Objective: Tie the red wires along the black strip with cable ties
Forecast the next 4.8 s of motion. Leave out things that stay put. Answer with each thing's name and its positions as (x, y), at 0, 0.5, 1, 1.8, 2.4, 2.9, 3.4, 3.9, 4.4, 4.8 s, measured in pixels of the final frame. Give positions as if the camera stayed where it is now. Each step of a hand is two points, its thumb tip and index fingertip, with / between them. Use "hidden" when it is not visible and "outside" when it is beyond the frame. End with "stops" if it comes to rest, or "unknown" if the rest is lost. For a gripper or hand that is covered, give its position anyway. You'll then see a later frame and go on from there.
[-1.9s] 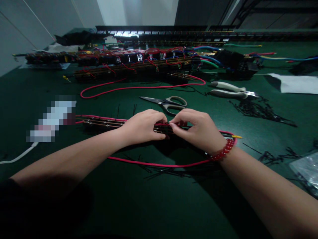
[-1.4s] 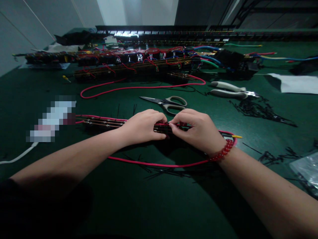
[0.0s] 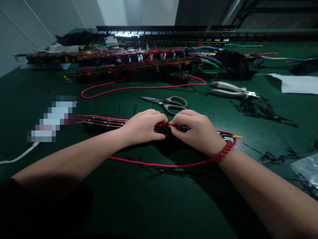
left hand: (163, 134)/(165, 126) (163, 134)/(165, 126) (165, 135)/(165, 125) (166, 135)/(165, 125) (166, 135)/(165, 125) (166, 135)/(165, 125) (168, 126)/(168, 124) (162, 123)/(166, 124) (163, 123)/(167, 124) (165, 123)/(168, 123)

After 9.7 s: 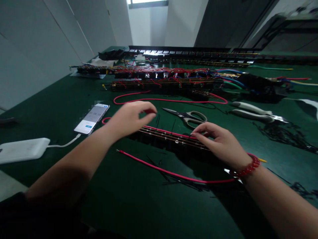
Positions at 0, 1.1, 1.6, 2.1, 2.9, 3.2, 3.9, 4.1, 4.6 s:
smartphone: (92, 118) (92, 118) (93, 119) (95, 119) (97, 114) (97, 113) (96, 116) (95, 118) (93, 121)
left hand: (154, 115)/(156, 113) (86, 114)/(84, 106) (93, 112)/(94, 107) (105, 114)/(94, 105) (105, 116)/(93, 97) (105, 115)/(94, 97) (105, 117)/(93, 98) (104, 116)/(91, 99) (99, 115)/(87, 103)

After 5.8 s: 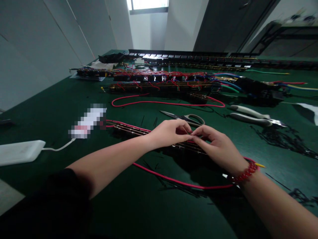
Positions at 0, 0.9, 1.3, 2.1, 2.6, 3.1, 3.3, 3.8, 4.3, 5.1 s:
left hand: (191, 138)/(191, 135) (184, 139)/(189, 137) (184, 140)/(189, 138) (187, 136)/(188, 138) (184, 134)/(187, 136) (186, 136)/(188, 137) (187, 137)/(188, 136) (186, 138)/(189, 132) (186, 143)/(190, 134) (184, 136)/(187, 139)
right hand: (191, 136)/(191, 138) (189, 137)/(190, 139) (191, 137)/(191, 140) (192, 136)/(190, 137) (192, 139)/(190, 140) (200, 131)/(194, 141) (194, 136)/(191, 139) (197, 134)/(192, 137) (204, 130)/(198, 142) (199, 132)/(192, 143)

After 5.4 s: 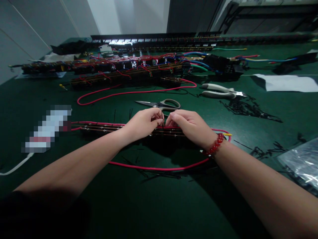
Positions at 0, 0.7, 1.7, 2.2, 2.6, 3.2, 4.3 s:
black cable tie: (164, 121) (163, 121) (163, 120) (164, 121) (169, 119) (166, 119) (152, 114)
left hand: (160, 121)/(162, 123) (161, 121)/(163, 121) (159, 124)/(163, 116) (160, 124)/(164, 119) (164, 137)/(165, 128) (156, 135)/(161, 131) (146, 134)/(155, 126)
right hand: (170, 114)/(167, 127) (169, 116)/(166, 127) (167, 117)/(167, 128) (167, 118)/(169, 128) (173, 111)/(170, 124) (170, 114)/(169, 126) (174, 137)/(173, 129)

